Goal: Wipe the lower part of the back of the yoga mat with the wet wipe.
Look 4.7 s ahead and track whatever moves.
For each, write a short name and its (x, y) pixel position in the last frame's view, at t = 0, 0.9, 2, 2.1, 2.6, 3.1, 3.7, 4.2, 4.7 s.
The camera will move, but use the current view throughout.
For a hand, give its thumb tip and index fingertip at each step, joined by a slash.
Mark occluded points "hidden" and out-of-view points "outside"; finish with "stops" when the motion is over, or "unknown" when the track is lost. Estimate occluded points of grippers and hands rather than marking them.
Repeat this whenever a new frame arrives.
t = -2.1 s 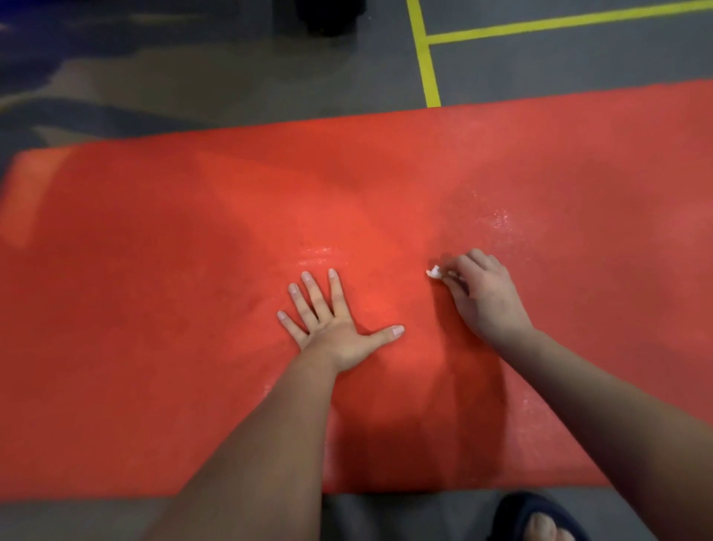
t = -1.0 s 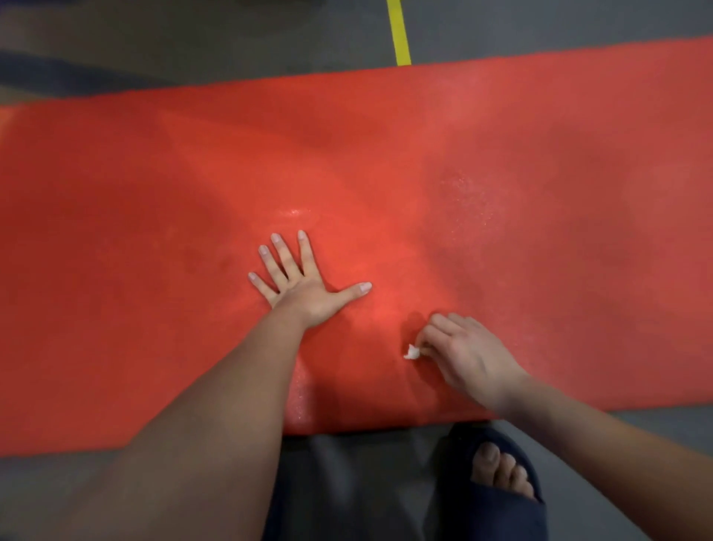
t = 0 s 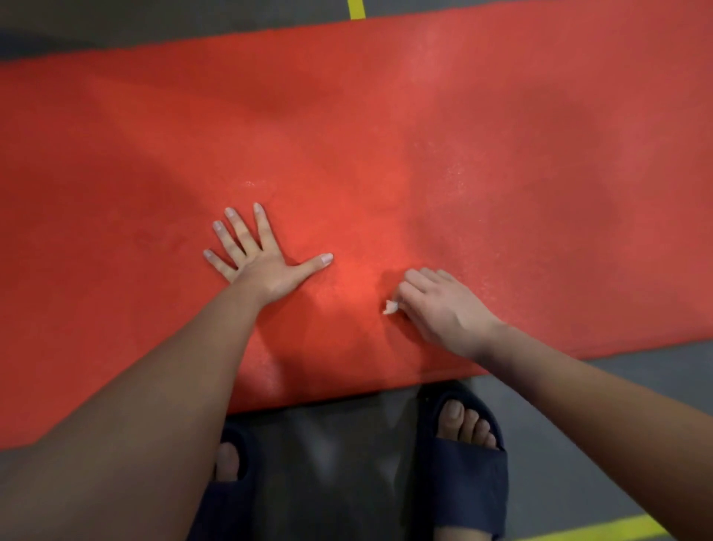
small white wet wipe: (392, 307) (380, 230) (360, 96) (351, 65) (372, 45) (380, 91) (390, 138) (402, 189) (410, 236)
left hand: (337, 257)/(257, 206) (305, 189)/(273, 171) (312, 154)/(284, 120) (312, 154)/(284, 120) (312, 152)/(283, 120) (312, 152)/(284, 120) (334, 145)/(284, 114) (369, 231)/(290, 194) (375, 234)/(294, 193)
right hand: (405, 304)/(408, 307) (390, 229)/(388, 230) (369, 90)/(364, 94) (361, 56)/(359, 63) (384, 41)/(374, 47) (389, 85)/(386, 90) (393, 134)/(399, 143) (415, 194)/(418, 193) (421, 236)/(422, 239)

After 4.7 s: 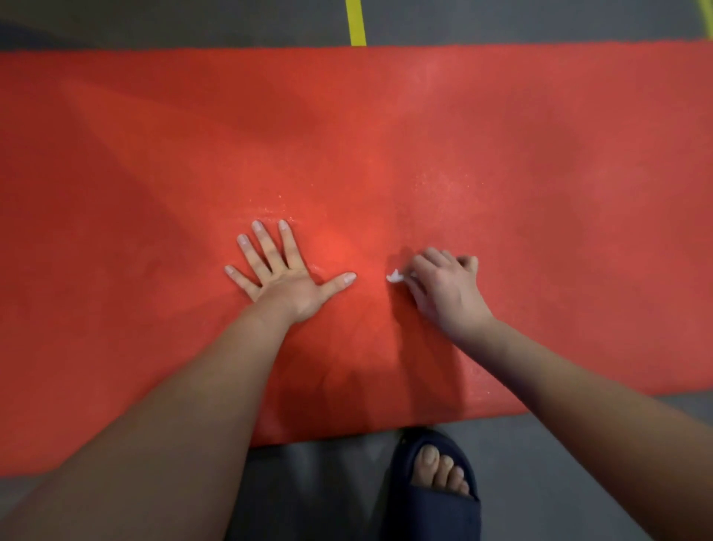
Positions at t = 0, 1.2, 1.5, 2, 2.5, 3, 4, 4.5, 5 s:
small white wet wipe: (397, 277) (425, 396) (442, 420) (441, 366) (427, 284) (428, 228) (399, 81) (425, 59) (425, 125)
left hand: (361, 272)/(280, 222) (364, 277)/(284, 227) (363, 275)/(284, 227) (359, 273)/(282, 226) (325, 232)/(278, 227) (339, 163)/(309, 132) (337, 152)/(302, 116) stops
right hand: (407, 278)/(409, 281) (434, 397)/(432, 396) (460, 413)/(453, 413) (451, 361)/(454, 362) (433, 282)/(439, 284) (433, 227)/(438, 231) (408, 76)/(411, 82) (432, 53)/(436, 60) (435, 116)/(430, 117)

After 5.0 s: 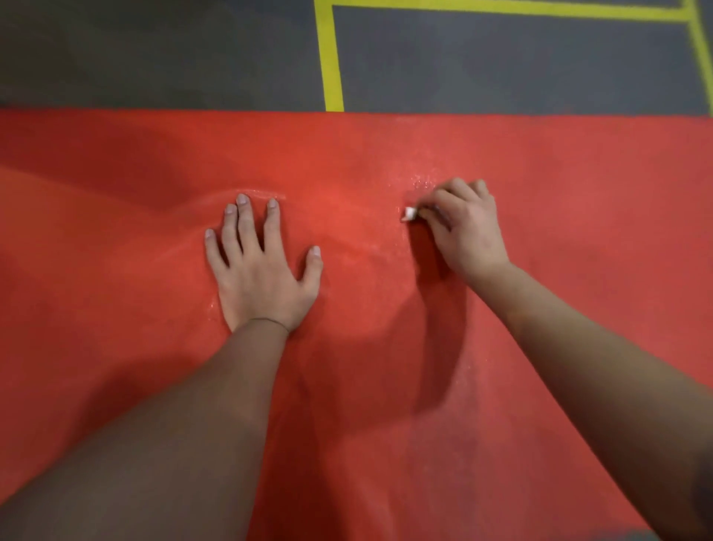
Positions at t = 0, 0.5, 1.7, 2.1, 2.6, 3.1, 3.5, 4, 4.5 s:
small white wet wipe: (411, 213) (429, 292) (426, 440) (441, 502) (450, 505) (444, 415) (434, 362) (416, 243) (405, 123)
left hand: (309, 248)/(263, 204) (325, 259)/(267, 208) (381, 464)/(288, 344) (384, 468)/(291, 346) (385, 467)/(293, 345) (369, 423)/(292, 344) (336, 303)/(300, 263) (331, 297)/(293, 258) (334, 298)/(293, 255)
right hand: (424, 206)/(417, 204) (436, 294)/(444, 294) (428, 437)/(438, 443) (450, 499)/(447, 507) (460, 503)/(457, 506) (456, 416)/(460, 416) (439, 358)/(449, 360) (434, 245)/(429, 245) (414, 126)/(413, 135)

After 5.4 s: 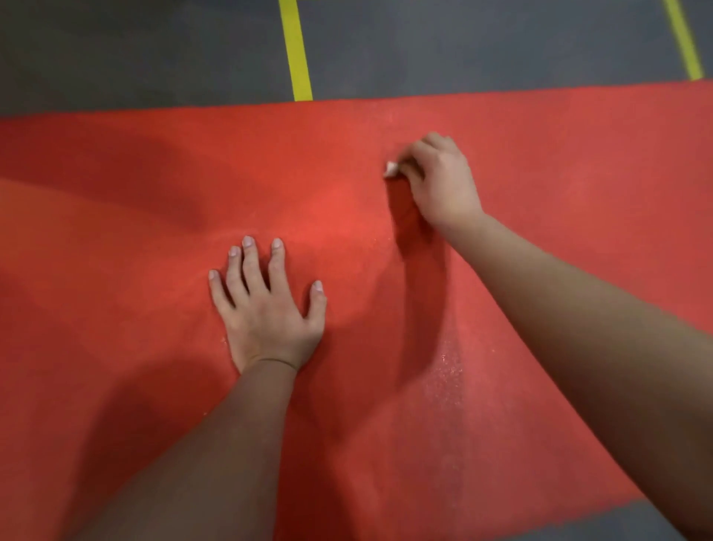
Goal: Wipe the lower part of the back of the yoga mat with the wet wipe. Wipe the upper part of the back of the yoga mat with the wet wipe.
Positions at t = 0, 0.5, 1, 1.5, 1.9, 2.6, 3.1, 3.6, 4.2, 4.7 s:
small white wet wipe: (392, 168) (402, 190) (420, 262) (445, 328) (448, 420) (455, 487) (465, 486) (428, 508) outside outside
red yoga mat: (329, 318) (329, 318) (329, 318) (329, 318) (329, 318) (329, 318) (335, 307) (314, 326) (93, 328) (197, 340)
left hand: (309, 282)/(267, 243) (312, 283)/(266, 243) (314, 283)/(268, 245) (324, 289)/(281, 245) (391, 483)/(379, 407) outside/(394, 477) outside/(378, 487) outside/(346, 518) outside outside
right hand: (403, 171)/(402, 173) (412, 189)/(407, 191) (434, 259)/(430, 261) (461, 333)/(460, 331) (464, 422)/(462, 422) outside/(469, 479) (479, 531)/(470, 473) (441, 530)/(440, 487) outside outside

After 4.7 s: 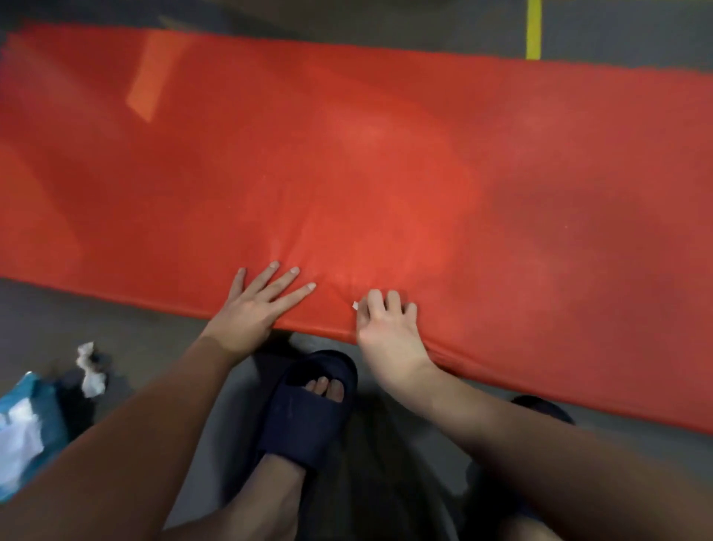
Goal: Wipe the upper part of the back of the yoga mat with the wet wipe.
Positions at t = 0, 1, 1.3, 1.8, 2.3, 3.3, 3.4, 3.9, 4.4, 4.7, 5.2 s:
small white wet wipe: (356, 306) (388, 320) (388, 329) (402, 236) (398, 195) (398, 99) (396, 115) (405, 79) (425, 72) (426, 69) (423, 172)
red yoga mat: (418, 201) (433, 202) stops
left hand: (257, 337)/(310, 282) (311, 318)/(331, 287) (345, 285)/(329, 281) (359, 197)/(348, 184) (366, 161)/(350, 134) stops
right hand: (378, 324)/(374, 311) (392, 321)/(387, 312) (397, 327)/(396, 329) (405, 238)/(406, 240) (401, 196)/(404, 199) (408, 96)/(404, 100) (405, 117)/(401, 118) (412, 82)/(409, 84) (432, 72)/(430, 75) (432, 68)/(430, 72) (433, 173)/(430, 171)

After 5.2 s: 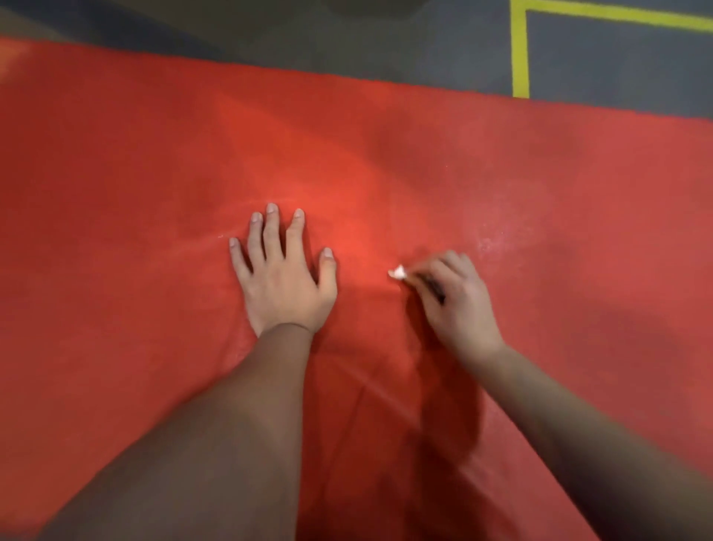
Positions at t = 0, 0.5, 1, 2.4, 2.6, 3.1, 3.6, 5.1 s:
small white wet wipe: (399, 273) (404, 282) (384, 362) (381, 497) (381, 512) (395, 531) (427, 510) (410, 347)
left hand: (323, 252)/(291, 215) (337, 334)/(301, 285) (324, 367)/(291, 322) (324, 366)/(290, 322) (325, 366)/(291, 322) (325, 365)/(290, 322) (326, 366)/(291, 321) (343, 276)/(319, 240)
right hand: (412, 275)/(408, 273) (415, 285)/(414, 285) (391, 366)/(386, 362) (390, 489)/(389, 486) (390, 518)/(385, 515) (408, 527)/(400, 524) (442, 509)/(431, 508) (423, 352)/(419, 342)

